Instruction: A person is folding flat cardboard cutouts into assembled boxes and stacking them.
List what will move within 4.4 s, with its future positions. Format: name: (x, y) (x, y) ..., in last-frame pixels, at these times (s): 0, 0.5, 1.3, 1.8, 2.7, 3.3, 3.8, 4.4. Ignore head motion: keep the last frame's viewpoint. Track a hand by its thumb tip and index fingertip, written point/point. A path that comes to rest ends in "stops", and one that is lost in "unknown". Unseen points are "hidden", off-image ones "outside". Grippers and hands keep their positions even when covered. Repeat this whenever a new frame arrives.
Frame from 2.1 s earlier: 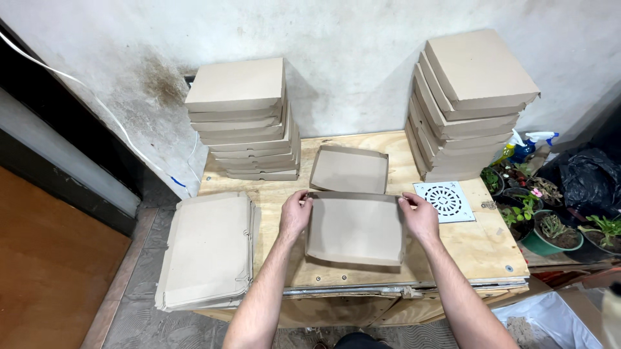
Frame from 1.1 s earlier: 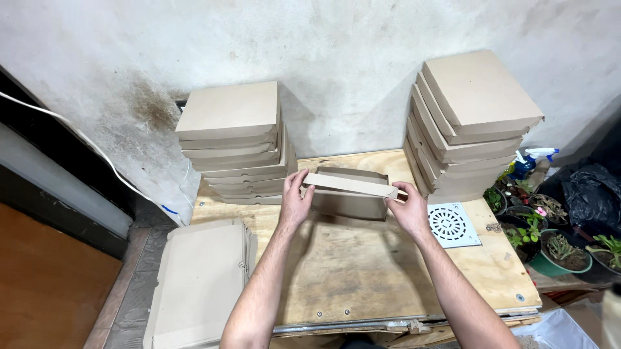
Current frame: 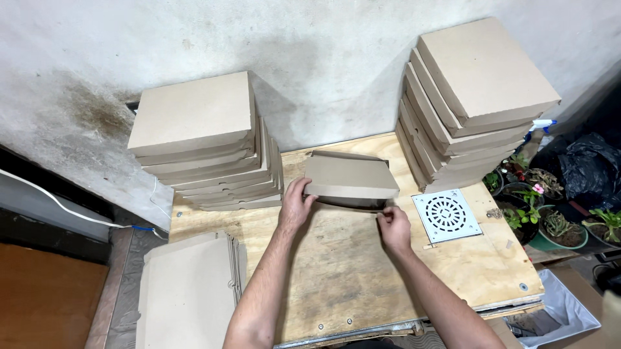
cardboard box lid: (351, 177) (343, 175) (343, 219) (351, 234) (350, 239) (353, 231) stops
cardboard box base tray: (351, 203) (342, 200) (352, 255) (363, 287) stops
left hand: (316, 195)/(311, 179) (308, 191)/(300, 174) (304, 236)/(294, 219) (313, 249)/(304, 231) (322, 272)/(307, 252) (314, 264)/(307, 247) (319, 264)/(310, 253) (323, 266)/(312, 263)
right hand: (378, 213)/(384, 212) (380, 225)/(382, 223) (395, 263)/(395, 260) (404, 221)/(401, 213) (387, 263)/(397, 237) (396, 247)/(401, 230) (400, 241)/(403, 229) (397, 249)/(402, 242)

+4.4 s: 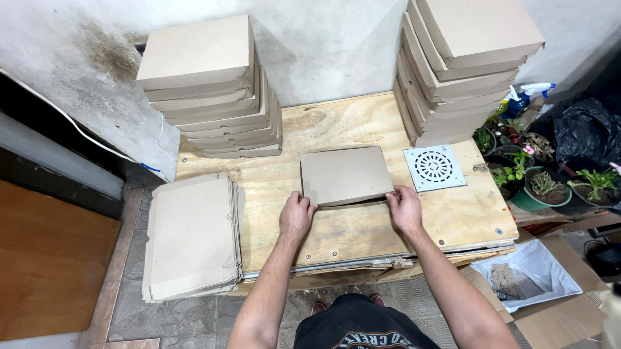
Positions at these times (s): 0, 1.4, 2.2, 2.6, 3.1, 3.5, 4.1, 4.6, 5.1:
left hand: (317, 206)/(307, 204) (341, 201)/(322, 184) (354, 200)/(342, 183) (383, 192)/(388, 177) (380, 185)/(383, 187) (376, 184)/(382, 186) (372, 199)/(374, 181) (307, 197)/(297, 188) (296, 195)/(301, 191)
right hand: (388, 194)/(393, 188) (389, 194)/(390, 194) (388, 195)/(390, 191) (387, 194)/(386, 185) (382, 192)/(384, 188) (383, 195)/(381, 191) (378, 198)/(375, 185) (381, 190)/(378, 183) (396, 191)/(390, 184)

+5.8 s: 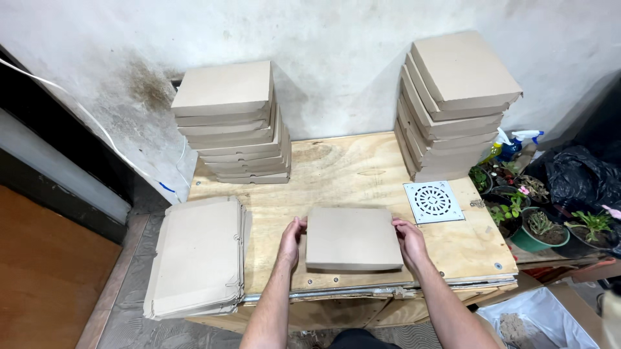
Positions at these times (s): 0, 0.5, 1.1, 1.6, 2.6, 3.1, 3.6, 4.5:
cardboard box lid: (352, 238) (346, 237) (357, 223) (367, 186) (364, 153) stops
left hand: (297, 216)/(308, 220) (336, 260)/(320, 226) (348, 252)/(331, 222) (348, 207)/(337, 201) (356, 186)/(344, 168) (319, 232)/(315, 236) (241, 261)/(220, 248) (241, 270)/(224, 256)
right hand: (397, 228)/(393, 223) (363, 246)/(375, 221) (378, 248)/(392, 223) (404, 230)/(412, 218) (402, 232)/(409, 219) (390, 235)/(392, 222) (317, 268)/(312, 261) (321, 263)/(318, 260)

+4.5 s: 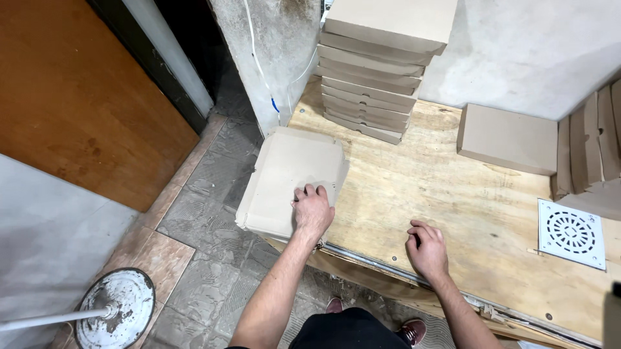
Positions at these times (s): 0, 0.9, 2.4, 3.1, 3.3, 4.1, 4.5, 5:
cardboard cutout with folding side flaps: (291, 181) (289, 180) (456, 177) (435, 248) (433, 246) (435, 245) (438, 247) (439, 248)
left hand: (331, 210)/(318, 190) (329, 209)/(316, 191) (390, 203)/(411, 197) (396, 196)/(396, 180) (389, 199)/(384, 183) (387, 194)/(391, 186) (387, 195)/(392, 189) (388, 196)/(395, 190)
right hand: (411, 237)/(409, 232) (329, 188)/(332, 182) (465, 184)/(470, 179) (427, 228)/(430, 216) (422, 226)/(427, 214) (405, 213)/(408, 193) stops

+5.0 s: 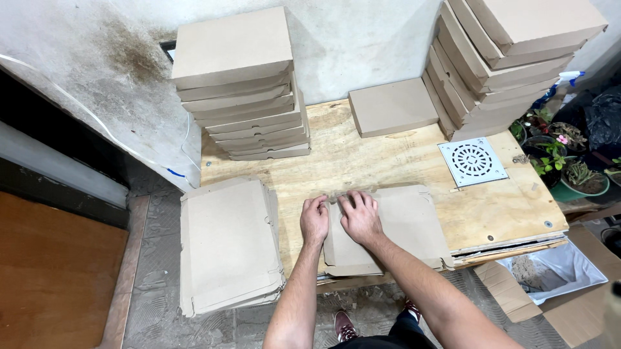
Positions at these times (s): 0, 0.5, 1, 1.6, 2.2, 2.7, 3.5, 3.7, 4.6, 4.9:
cardboard cutout with folding side flaps: (386, 230) (386, 231) (384, 231) (398, 236) (377, 249) (376, 250) (376, 251) (377, 251) (384, 254) (400, 235)
left hand: (323, 206)/(326, 197) (331, 205)/(334, 196) (327, 202)/(327, 198) (331, 198)/(330, 204) (331, 208)/(332, 202) (331, 211)/(333, 203) (334, 207)/(340, 201) (335, 208)/(341, 202) (331, 203)/(336, 205) (336, 205)/(337, 202)
right hand: (345, 215)/(339, 198) (344, 215)/(340, 198) (360, 210)/(361, 192) (366, 211)/(369, 208) (342, 236)/(341, 229) (342, 220)/(343, 198) (343, 219)/(343, 201) (343, 220)/(343, 201) (360, 211)/(360, 210) (346, 225)/(348, 226)

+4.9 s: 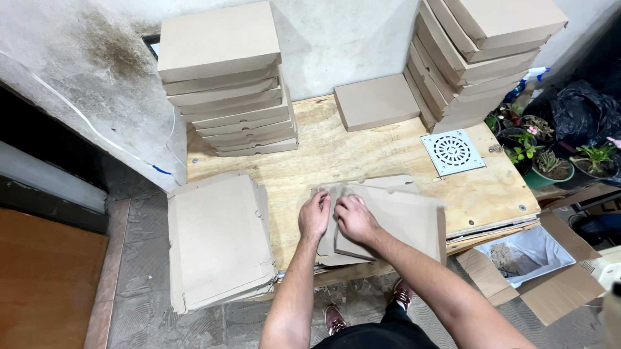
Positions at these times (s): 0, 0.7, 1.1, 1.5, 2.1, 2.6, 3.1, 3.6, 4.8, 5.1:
cardboard cutout with folding side flaps: (390, 224) (385, 222) (385, 221) (387, 222) (388, 221) (385, 224) (369, 237) (369, 240) stops
right hand: (338, 217)/(340, 217) (342, 207)/(340, 189) (343, 207)/(340, 191) (345, 207)/(341, 195) (355, 203)/(359, 188) (346, 218)/(347, 215) (334, 255)/(331, 251) (347, 211)/(341, 192) (349, 210)/(348, 192) (357, 207)/(353, 192)

